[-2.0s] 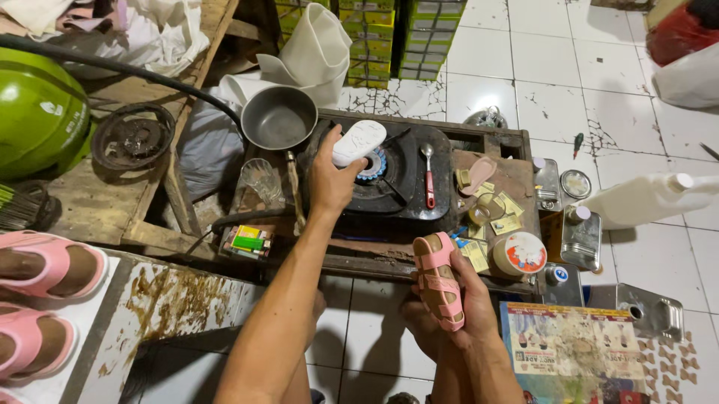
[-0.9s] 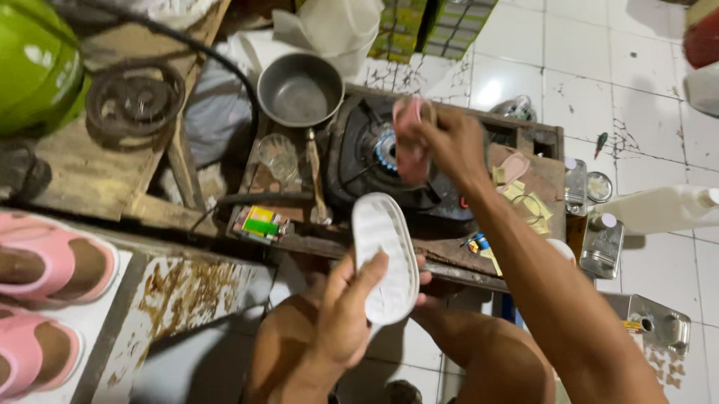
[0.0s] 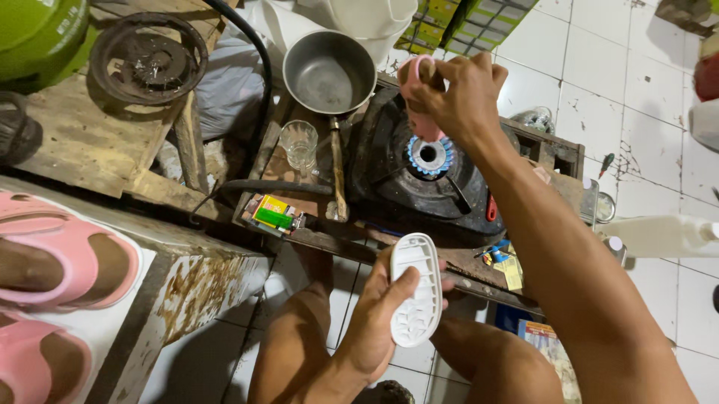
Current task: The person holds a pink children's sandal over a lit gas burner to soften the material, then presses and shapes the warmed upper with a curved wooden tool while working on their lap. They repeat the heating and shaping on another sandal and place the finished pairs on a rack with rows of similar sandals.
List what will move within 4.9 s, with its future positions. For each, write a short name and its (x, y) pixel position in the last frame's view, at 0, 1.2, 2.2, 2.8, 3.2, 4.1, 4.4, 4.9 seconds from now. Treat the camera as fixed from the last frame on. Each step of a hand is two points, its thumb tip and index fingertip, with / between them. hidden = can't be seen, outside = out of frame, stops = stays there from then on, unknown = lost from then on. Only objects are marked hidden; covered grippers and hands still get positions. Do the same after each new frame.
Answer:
white sandal sole: (416, 290) (406, 279) outside outside outside outside outside outside
pink sandal upper on a shoe last: (422, 101) (516, 286) outside outside outside outside outside outside
left hand: (415, 271)/(425, 246) (382, 250)/(404, 228) outside outside outside outside outside outside
right hand: (414, 95)/(430, 78) (562, 267)/(504, 250) outside outside outside outside outside outside

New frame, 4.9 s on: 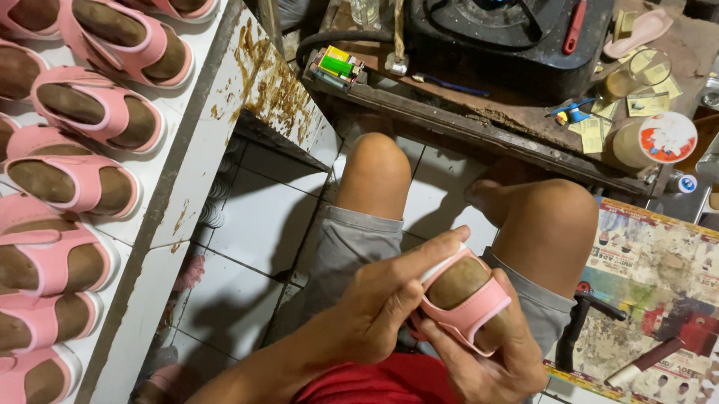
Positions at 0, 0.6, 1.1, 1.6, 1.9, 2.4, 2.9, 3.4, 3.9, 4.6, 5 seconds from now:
white sandal sole: (443, 264) (483, 294) (452, 310) (440, 314) (438, 325) (461, 295) (511, 209) (488, 199) (506, 268) (482, 278) (479, 285)
pink sandal upper on a shoe last: (466, 301) (471, 341) (449, 359) (434, 362) (430, 369) (430, 306) (514, 192) (494, 186) (472, 266) (457, 299) (453, 300)
left hand: (412, 284)/(452, 241) (437, 336)/(470, 285) (425, 313)/(457, 313) (409, 317)/(434, 324) (405, 326)/(435, 334) (432, 301)/(440, 244) (502, 227)/(529, 167) (502, 208)/(499, 178) (461, 263)/(458, 205) (471, 315)/(476, 271) (475, 325)/(481, 277)
right hand: (423, 323)/(492, 272) (478, 346)/(493, 316) (467, 366)/(481, 329) (444, 361)/(466, 325) (438, 369)/(464, 332) (433, 365)/(420, 323) (526, 225)/(567, 196) (510, 222)/(538, 204) (457, 319)/(476, 269) (493, 307)/(498, 279) (489, 304)/(493, 284)

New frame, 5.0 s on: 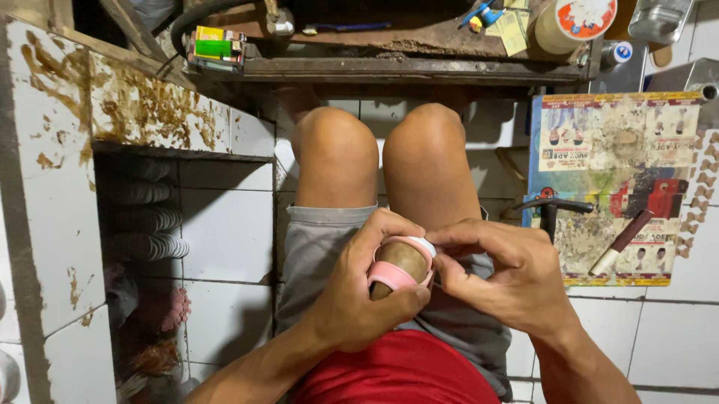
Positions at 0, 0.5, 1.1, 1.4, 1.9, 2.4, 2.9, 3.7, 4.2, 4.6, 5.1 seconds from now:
white sandal sole: (420, 246) (417, 216) (455, 197) (423, 218) (417, 208) (411, 203) (413, 199) (423, 199) (462, 292) (424, 224) (421, 226)
pink sandal upper on a shoe last: (398, 272) (400, 247) (461, 240) (393, 226) (388, 220) (384, 217) (388, 213) (395, 212) (415, 299) (407, 239) (411, 245)
dark curved-head cobbler's hammer: (550, 210) (550, 210) (550, 210) (547, 205) (522, 198) (501, 206) (509, 245) (505, 260) (543, 257) (511, 203) (505, 178)
left hand: (424, 292)/(416, 238) (430, 260)/(412, 204) (451, 253)/(441, 195) (370, 195)/(388, 165) (382, 199)/(400, 168) (384, 200)/(400, 174) (379, 188)/(397, 167) (354, 161)/(377, 155) (404, 298)/(428, 277) (423, 272)/(417, 229) (426, 271)/(419, 236)
right hand: (439, 260)/(436, 238) (439, 266)/(441, 225) (478, 279)/(482, 203) (527, 209)/(558, 177) (503, 196)/(472, 190) (447, 221)/(432, 207) (458, 245)/(443, 230) (484, 263)/(448, 248) (529, 260)/(478, 255) (487, 223)/(451, 224) (470, 213)/(442, 213)

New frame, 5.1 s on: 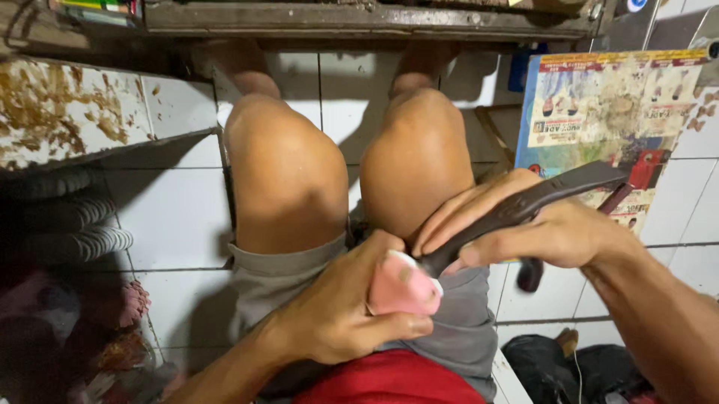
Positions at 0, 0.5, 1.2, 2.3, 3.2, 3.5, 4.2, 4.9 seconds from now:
white sandal sole: (413, 261) (410, 269) (414, 263) (399, 230) (396, 212) (397, 212) (405, 241) (415, 278)
pink sandal upper on a shoe last: (402, 286) (373, 283) (379, 273) (365, 259) (367, 258) (374, 252) (401, 269) (397, 308)
dark curved-head cobbler's hammer: (521, 209) (519, 251) (516, 300) (499, 283) (507, 250) (520, 243) (549, 237) (535, 167)
left hand: (423, 326)/(410, 269) (381, 247)/(395, 236) (383, 234)/(396, 231) (373, 231)/(387, 214) (386, 252)/(384, 226) (394, 265)/(387, 237) (426, 297)/(401, 250) (420, 328)/(387, 263)
right hand: (477, 258)/(440, 250) (461, 271)/(437, 247) (460, 307)/(439, 283) (445, 294)/(426, 270) (451, 250)/(429, 220) (463, 264)/(437, 238) (477, 269)/(447, 246) (477, 238)/(441, 226)

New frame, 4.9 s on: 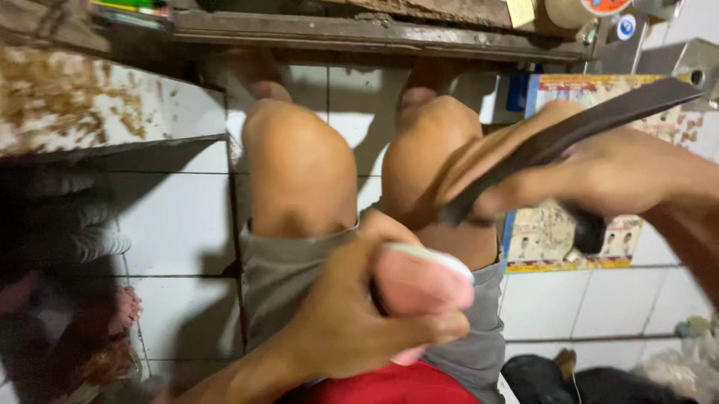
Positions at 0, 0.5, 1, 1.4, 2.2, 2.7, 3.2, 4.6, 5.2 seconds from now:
white sandal sole: (436, 257) (427, 202) (408, 183) (409, 188) (422, 187) (418, 220) (414, 201) (456, 222) (493, 244)
pink sandal upper on a shoe last: (418, 286) (378, 218) (371, 208) (373, 210) (387, 215) (387, 243) (382, 227) (463, 271) (490, 291)
dark curved-head cobbler's hammer: (556, 143) (555, 349) (556, 316) (541, 263) (533, 213) (546, 250) (511, 204) (555, 191) outside
left hand: (441, 305)/(409, 242) (374, 189)/(348, 168) (388, 193)/(333, 148) (401, 207)/(336, 159) (429, 237)/(373, 158) (386, 229)/(394, 173) (400, 228)/(401, 176) (503, 349)/(473, 200) (537, 365)/(506, 206)
right hand: (498, 214)/(462, 206) (514, 291)/(471, 242) (470, 285)/(452, 251) (479, 278)/(453, 253) (472, 264)/(449, 240) (478, 267)/(446, 248) (456, 241)/(440, 215) (543, 189)/(551, 165) (467, 326)/(532, 278)

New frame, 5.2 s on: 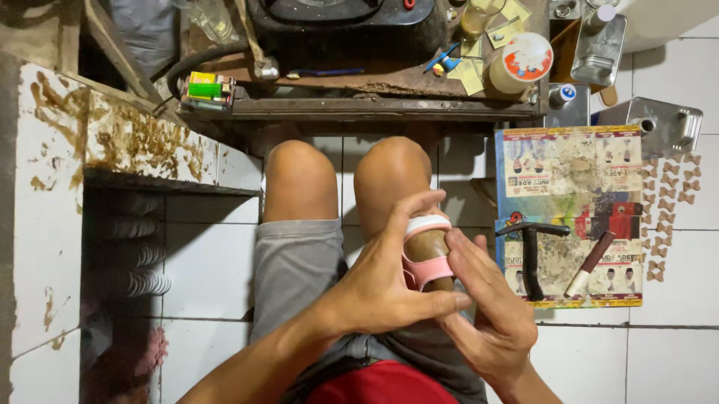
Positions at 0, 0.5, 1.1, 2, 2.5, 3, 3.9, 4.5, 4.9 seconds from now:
white sandal sole: (427, 222) (423, 288) (454, 173) (455, 231) (425, 227) (439, 237) (559, 184) (605, 137) (443, 141)
pink sandal upper on a shoe last: (429, 258) (420, 324) (445, 244) (455, 214) (442, 260) (439, 273) (578, 188) (591, 164) (402, 130)
left hand: (460, 305)/(435, 196) (447, 369)/(450, 290) (447, 163)/(458, 140) (452, 259)/(459, 197) (436, 284)/(437, 214) (446, 279)/(412, 237) (451, 234)/(457, 216) (451, 226)/(456, 214) (432, 170)/(372, 93)
right hand: (425, 301)/(452, 240) (423, 370)/(429, 261) (461, 241)/(506, 142) (461, 236)/(462, 188) (432, 282)/(488, 262) (431, 296)/(485, 277) (587, 199)/(627, 191) (597, 171)/(564, 154) (412, 220)/(447, 161)

